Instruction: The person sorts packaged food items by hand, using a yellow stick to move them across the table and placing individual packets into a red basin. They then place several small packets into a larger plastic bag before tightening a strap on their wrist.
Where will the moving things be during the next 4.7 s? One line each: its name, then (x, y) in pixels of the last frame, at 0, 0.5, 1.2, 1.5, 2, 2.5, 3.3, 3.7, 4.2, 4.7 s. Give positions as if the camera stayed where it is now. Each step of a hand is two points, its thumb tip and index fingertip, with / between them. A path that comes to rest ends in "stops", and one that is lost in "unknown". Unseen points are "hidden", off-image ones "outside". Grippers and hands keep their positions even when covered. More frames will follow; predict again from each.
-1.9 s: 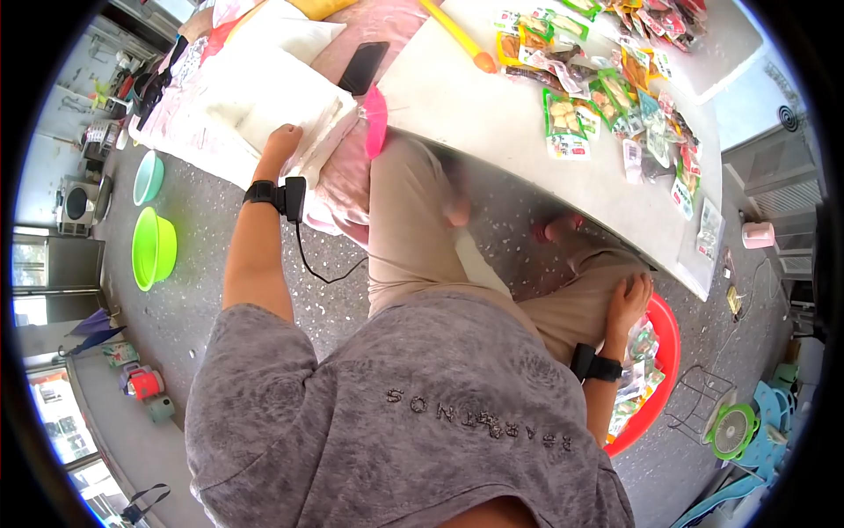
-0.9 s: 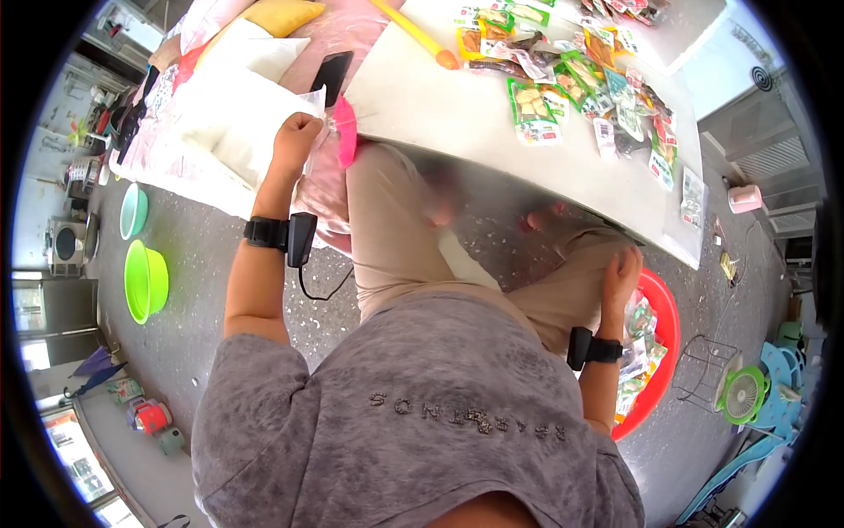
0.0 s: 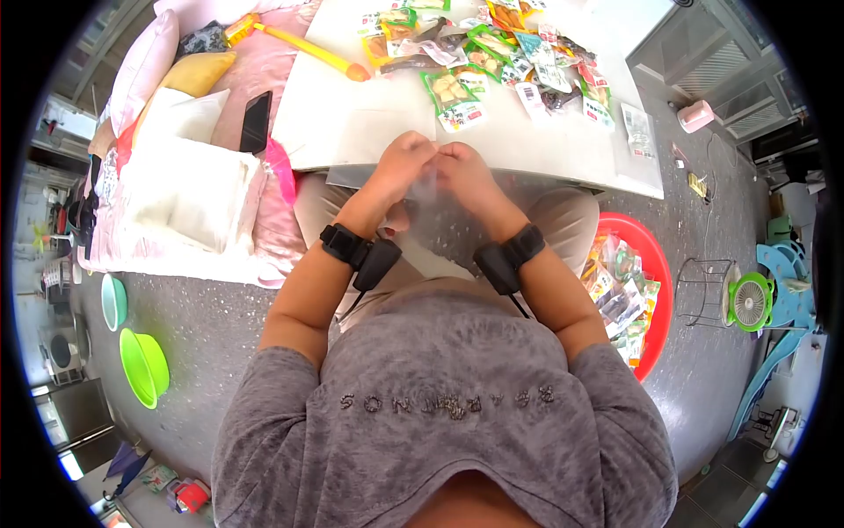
clear plastic zip bag: (380, 174) (383, 133) (361, 120) (361, 121) (397, 120) (408, 119) (411, 121) (415, 129) (424, 128) (469, 149)
green snack packet: (452, 99) (452, 99) (447, 92) (456, 111) (491, 142) (496, 155) (485, 140) (497, 149) (499, 152) (484, 159)
black wrist camera with strap: (504, 263) (494, 257) (496, 196) (506, 216) (556, 254) (568, 224) (540, 244) (564, 231) (561, 244) (546, 256)
left hand: (435, 145)/(430, 150) (420, 155)/(415, 149) (400, 137)/(396, 130) (402, 137)/(399, 127) (444, 141)/(442, 131) (455, 148)/(457, 132) (457, 149)/(458, 132) (457, 149)/(460, 131) (459, 149)/(465, 133) (467, 157)/(476, 139)
right hand: (434, 156)/(432, 155) (432, 146)/(430, 146) (450, 118)/(466, 94) (470, 121)/(473, 103) (509, 147)/(508, 132) (515, 148)/(509, 134) (502, 138)/(496, 124) (519, 142)/(508, 129) (512, 150)/(502, 142) (504, 160)/(498, 158)

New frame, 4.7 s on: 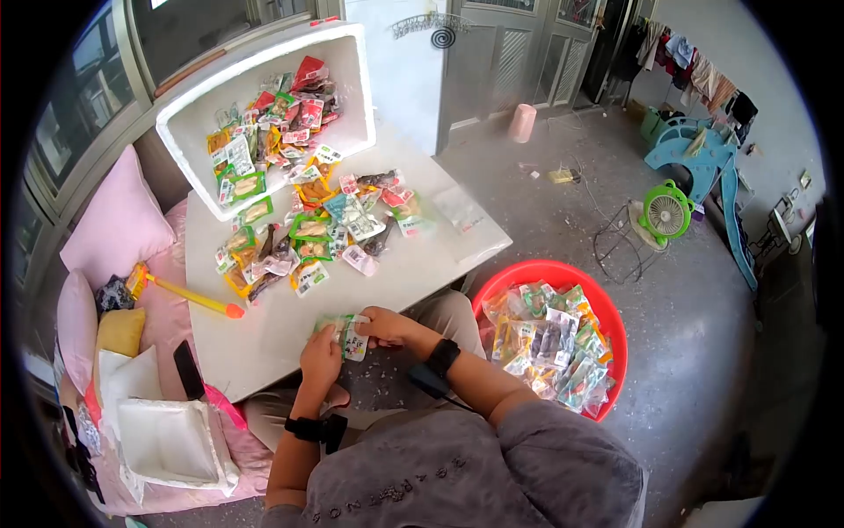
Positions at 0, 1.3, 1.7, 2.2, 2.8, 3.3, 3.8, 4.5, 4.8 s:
clear plastic zip bag: (330, 337) (297, 317) (293, 317) (286, 322) (291, 324) (290, 332) (290, 333) (297, 335) (297, 335)
green snack packet: (344, 337) (305, 312) (299, 313) (297, 312) (296, 314) (297, 318) (296, 320) (285, 324) (280, 327)
green snack packet: (313, 247) (313, 247) (313, 247) (308, 247) (313, 248) (361, 324) (353, 332) (315, 335) (302, 337)
black wrist camera with strap: (433, 371) (448, 290) (408, 292) (375, 287) (392, 294) (451, 349) (421, 334) (412, 359) (410, 374)
left hand: (332, 343)/(330, 325) (332, 331)/(328, 326) (327, 332)/(325, 333) (326, 334)/(325, 334) (327, 337)/(325, 334) (322, 336)/(320, 336) (330, 340)/(325, 340) (339, 344)/(334, 343) (333, 351)/(330, 350)
right hand: (356, 329)/(354, 327) (406, 226)/(410, 217) (343, 236)/(345, 228) (319, 256)/(316, 236) (321, 242)/(322, 239) (365, 311)/(361, 307) (348, 319)/(342, 317) (333, 324)/(328, 318) (329, 337)/(327, 334)

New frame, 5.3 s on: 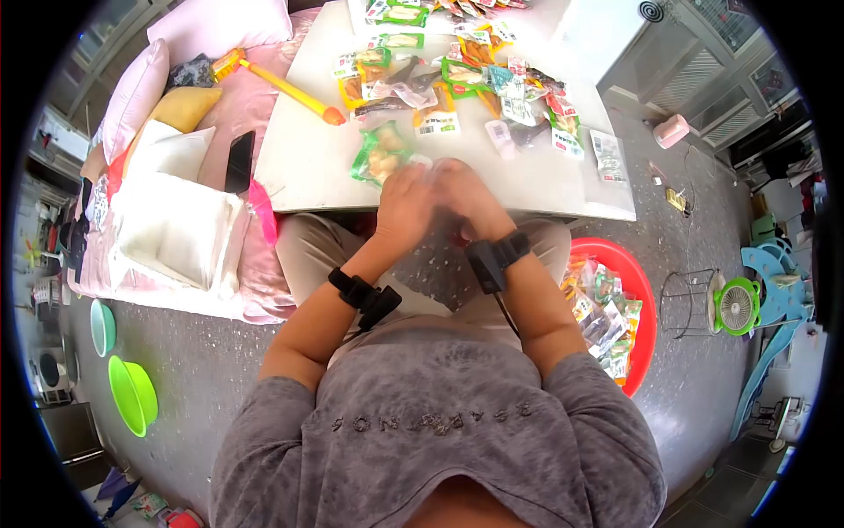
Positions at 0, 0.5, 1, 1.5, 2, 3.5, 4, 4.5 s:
clear plastic zip bag: (393, 158) (388, 161) (378, 158) (383, 174) (372, 155) (385, 165) (387, 166) (393, 172)
green snack packet: (384, 164) (372, 159) (366, 159) (382, 170) (363, 153) (371, 165) (373, 164) (379, 171)
green snack packet: (367, 59) (367, 59) (367, 59) (367, 59) (372, 61) (478, 198) (473, 208) (481, 212)
black wrist camera with strap: (492, 261) (521, 253) (520, 171) (507, 192) (477, 240) (534, 322) (535, 321) (547, 314)
left hand: (426, 196)/(427, 189) (434, 205)/(422, 172) (433, 202)/(418, 170) (394, 124)/(392, 99) (354, 70)/(351, 57) (429, 210)/(426, 182) (417, 190)/(413, 190) (429, 197)/(424, 199)
right hand: (427, 178)/(423, 171) (465, 161)/(461, 157) (486, 100)/(497, 87) (452, 107)/(453, 93) (409, 185)/(405, 172) (500, 207)/(496, 191) (497, 213)/(491, 200) (507, 208)/(502, 196)

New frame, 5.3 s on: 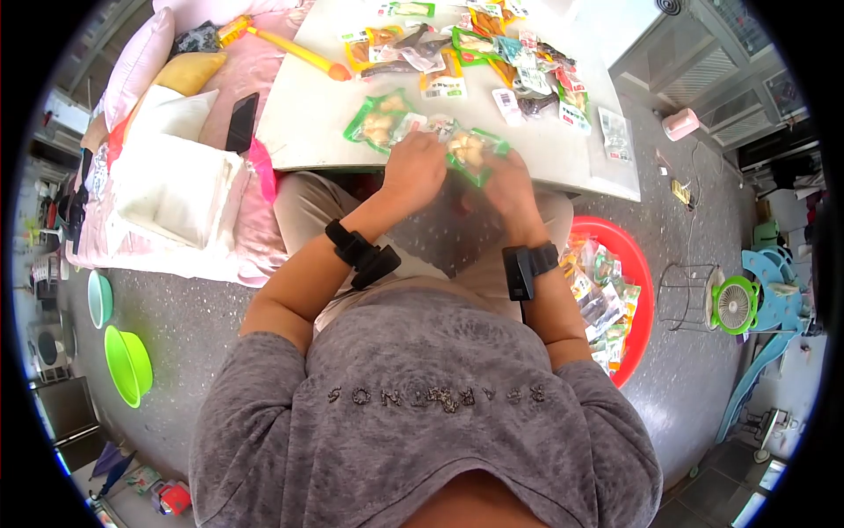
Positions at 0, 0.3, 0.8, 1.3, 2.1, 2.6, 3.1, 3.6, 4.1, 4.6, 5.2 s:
clear plastic zip bag: (393, 125) (389, 128) (401, 136) (407, 137) (424, 137) (427, 133) (449, 125) (493, 238) (648, 314) (603, 343) (603, 343)
green snack packet: (468, 148) (468, 150) (422, 140) (408, 135) (419, 130) (420, 126) (461, 124) (504, 254) (640, 313) (598, 350) hidden
black wrist camera with strap: (525, 269) (528, 269) (503, 273) (499, 269) (493, 264) (495, 258) (508, 275) (561, 331) (633, 389) (526, 387) (536, 344)
left hand: (438, 159)/(437, 156) (436, 159)/(434, 154) (443, 174)/(441, 165) (443, 172)/(443, 167) (442, 199)/(451, 154) (438, 176)/(444, 168) (435, 137)/(439, 126) (476, 184)/(487, 178) (412, 217)/(413, 215) (387, 235)/(384, 232) (391, 238)/(388, 234)
right hand: (487, 154)/(483, 138) (488, 156)/(482, 140) (456, 170)/(445, 167) (443, 175)/(443, 175) (464, 152)/(462, 144) (465, 143)/(462, 134) (492, 132)/(501, 120) (518, 219)/(525, 212) (669, 311)/(667, 316) (536, 360)/(539, 358) (539, 265)/(548, 260)

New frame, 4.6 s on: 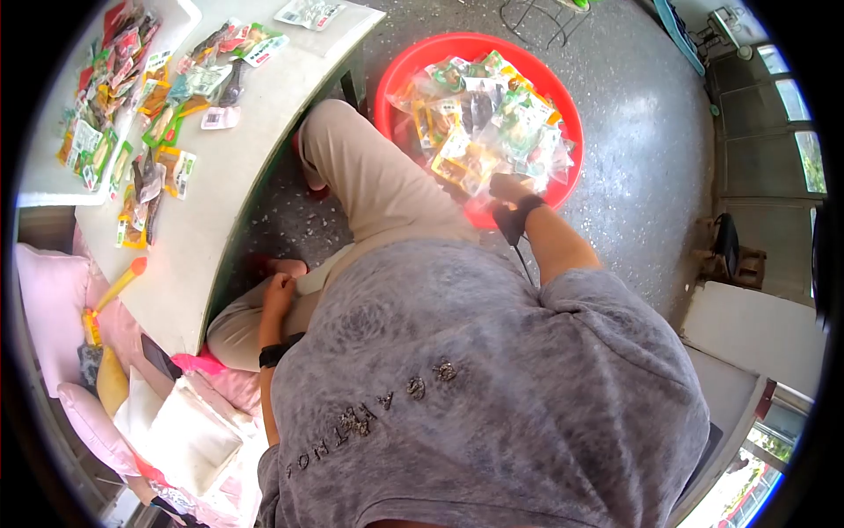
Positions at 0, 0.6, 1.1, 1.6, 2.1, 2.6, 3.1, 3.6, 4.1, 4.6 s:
black wrist camera with strap: (514, 218) (456, 198) (374, 103) (341, 167) (328, 178) (312, 165) (316, 165) (319, 166) (333, 174) (387, 195)
left hand: (292, 280)/(290, 279) (291, 281)/(288, 281) (259, 199)/(264, 187) (304, 191)/(316, 167) (308, 189)/(308, 193) (302, 207)/(301, 215) (305, 185)/(310, 185) (307, 177)/(313, 146) (346, 177)/(351, 150) (391, 208)/(401, 191)
right hand: (493, 194)/(494, 190) (381, 154)/(386, 139) outside/(214, 3) (173, 22)/(121, 82) (166, 28)/(125, 85) (179, 2)/(156, 33) (184, 13)/(170, 38) (174, 75)/(172, 65) (197, 114)/(195, 108) (302, 141)/(300, 140)

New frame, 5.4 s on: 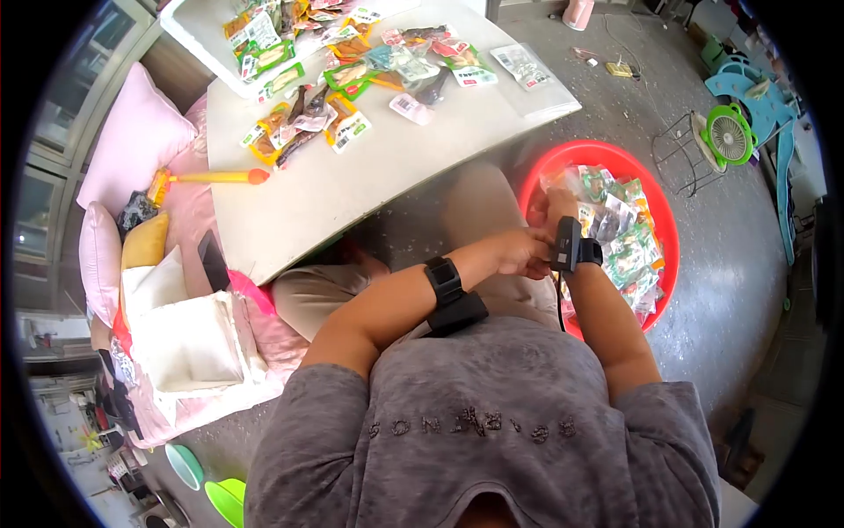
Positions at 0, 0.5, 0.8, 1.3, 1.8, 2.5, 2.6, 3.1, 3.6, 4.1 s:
black wrist camera with strap: (571, 247) (563, 250) (552, 232) (565, 193) (549, 250) (593, 220) (601, 219) (586, 240) stops
left hand: (553, 253)/(555, 249) (556, 253)/(558, 254) (538, 243)/(541, 237) (546, 215)/(548, 211) (545, 241)/(554, 246) (536, 213)/(537, 211) (528, 207)/(528, 206) (470, 111)/(484, 112) (392, 121)/(407, 124) (376, 137)/(392, 130)
right hand: (547, 188)/(540, 196) (553, 185)/(551, 187) (534, 215)/(536, 216) (556, 197)/(545, 192) (554, 284)/(549, 277) (608, 222)/(605, 229) (607, 225)/(607, 229) (456, 233)/(442, 221) (384, 289)/(360, 279) (388, 287)/(375, 276)

